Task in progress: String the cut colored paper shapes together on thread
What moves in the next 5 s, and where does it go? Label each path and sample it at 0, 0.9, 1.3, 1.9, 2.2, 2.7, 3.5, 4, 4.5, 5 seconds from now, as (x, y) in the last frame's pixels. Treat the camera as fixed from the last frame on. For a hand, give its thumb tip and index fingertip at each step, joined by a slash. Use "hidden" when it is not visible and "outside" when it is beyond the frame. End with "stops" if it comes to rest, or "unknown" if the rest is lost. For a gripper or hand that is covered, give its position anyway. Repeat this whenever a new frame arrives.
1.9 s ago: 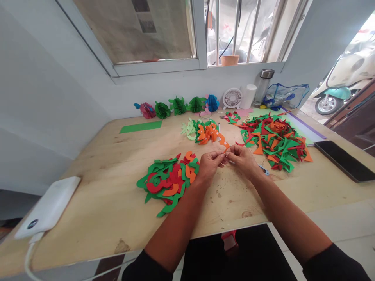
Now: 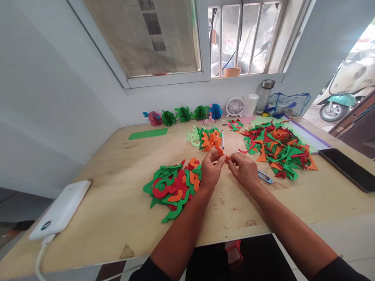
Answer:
orange paper cutout: (224, 157) (228, 163) (229, 164) (226, 167) (228, 168) (230, 171) (229, 170) stops
left hand: (225, 157)/(222, 153) (232, 163)/(236, 160) (230, 163)/(233, 155) (231, 162)/(228, 164) (231, 164)/(229, 164) (235, 166)/(233, 166) (234, 166)/(232, 165) (233, 162)/(229, 159) (233, 161)/(229, 159) (230, 161)/(229, 161)
right hand: (229, 161)/(230, 165) (230, 156)/(230, 160) (232, 157)/(231, 161) (240, 151)/(239, 157) (249, 156)/(247, 158) (250, 161)/(245, 161) (250, 162)/(249, 163) (231, 159)/(233, 161) stops

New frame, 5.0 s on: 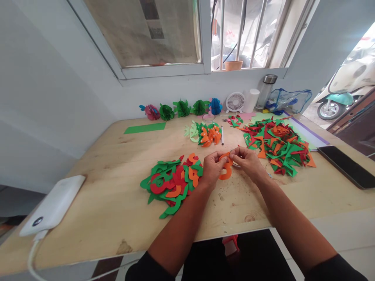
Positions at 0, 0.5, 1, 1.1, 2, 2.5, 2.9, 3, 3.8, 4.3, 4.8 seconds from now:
right hand: (229, 156)/(231, 158) (228, 156)/(231, 158) (229, 155)/(228, 158) (230, 155)/(227, 158) (229, 157)/(229, 158) (236, 152)/(234, 154) (248, 154)/(245, 155) (247, 156)/(244, 157) (246, 159)/(244, 159) (247, 158)/(245, 160) (246, 155)/(247, 157)

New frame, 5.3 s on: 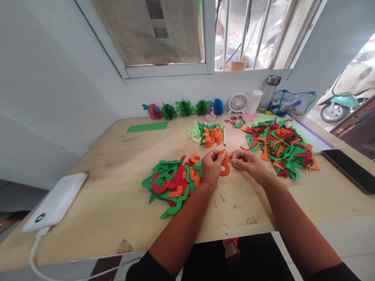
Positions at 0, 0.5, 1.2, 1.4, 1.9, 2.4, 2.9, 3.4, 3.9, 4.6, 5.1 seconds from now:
orange paper cutout: (226, 164) (226, 164) (229, 157) (226, 154) (225, 154) (226, 154) (225, 153) (225, 153) (224, 154) (225, 154) (231, 155)
left hand: (227, 153)/(225, 155) (229, 153)/(227, 154) (232, 156)/(231, 157) (230, 155)/(229, 154) (231, 155)/(232, 155) (233, 155)/(232, 154) (232, 155)/(232, 154) (234, 155)/(233, 153) (233, 155)/(231, 153) (234, 155)/(232, 152) (230, 153)/(231, 155)
right hand: (232, 161)/(234, 163) (229, 162)/(230, 165) (233, 156)/(235, 158) (231, 156)/(234, 159) (232, 155)/(233, 157) (232, 153)/(233, 156) (232, 153)/(233, 156) (232, 153)/(233, 156) (231, 155)/(231, 157) (231, 155)/(232, 158) (233, 154)/(234, 157)

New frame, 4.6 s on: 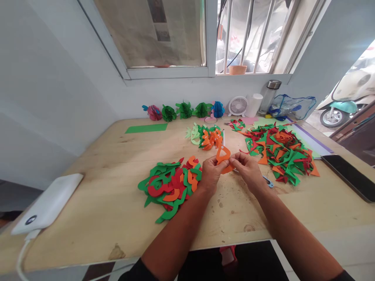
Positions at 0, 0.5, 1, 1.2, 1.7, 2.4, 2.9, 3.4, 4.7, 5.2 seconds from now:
orange paper cutout: (223, 158) (230, 160) (232, 165) (236, 172) (235, 172) (234, 157) (234, 154) (235, 152) hidden hidden
left hand: (232, 160)/(230, 156) (229, 157)/(229, 159) (234, 163)/(230, 167) (240, 168)/(235, 172) (244, 170)/(239, 176) (239, 164)/(235, 171) (234, 162)/(233, 170) (224, 156)/(227, 162) (235, 176)/(241, 180) (230, 172)/(236, 175)
right hand: (230, 159)/(230, 162) (232, 158)/(233, 161) (234, 154)/(234, 162) (234, 155)/(235, 161) (235, 154)/(236, 160) (237, 152)/(237, 162) (233, 156)/(235, 162) (234, 152)/(236, 156) unknown

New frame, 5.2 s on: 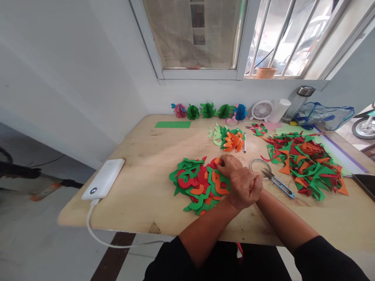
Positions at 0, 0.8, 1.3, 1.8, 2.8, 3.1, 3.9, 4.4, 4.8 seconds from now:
orange paper cutout: hidden (237, 161) (241, 162) (243, 160) (246, 162) (248, 163) (241, 169) (236, 165) (243, 171)
red paper cutout: hidden (239, 176) (250, 172) (253, 170) (254, 153) (255, 153) (243, 157) (254, 160) (252, 164)
left hand: (258, 178)/(263, 182) (227, 154)/(231, 151) (238, 159)/(240, 153) (241, 160)/(239, 158) (239, 167)/(247, 164) (239, 162)/(242, 158) (241, 158)/(239, 160) (235, 155)/(233, 157) (243, 164)/(244, 163)

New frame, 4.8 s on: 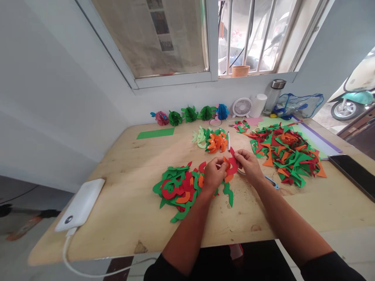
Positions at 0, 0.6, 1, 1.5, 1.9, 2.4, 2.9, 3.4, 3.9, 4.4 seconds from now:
orange paper cutout: (227, 170) (221, 165) (224, 163) (233, 177) (228, 183) (228, 183) (228, 183) (228, 183) (228, 183) hidden
red paper cutout: (233, 162) (232, 163) (233, 162) (236, 160) (234, 161) (231, 165) (227, 165) stops
blue-handled snips: (271, 183) (271, 183) (271, 183) (271, 183) (271, 183) (271, 183) (271, 183) (271, 183) (262, 174) (284, 168)
left hand: (226, 164)/(227, 163) (221, 162)/(222, 157) (228, 165)/(226, 173) (231, 174)/(229, 183) (224, 177)/(227, 178) (231, 156)/(230, 157) (227, 157)/(225, 160) (227, 159)/(226, 161) (227, 163)/(227, 162) (247, 176)/(249, 175)
right hand: (233, 154)/(235, 158) (232, 155)/(234, 159) (234, 153)/(235, 158) (238, 152)/(238, 156) (236, 153)/(235, 157) (232, 157)/(232, 160) (244, 149)/(243, 151) (256, 155)/(256, 158) (258, 176)/(260, 175) (274, 167)/(274, 165)

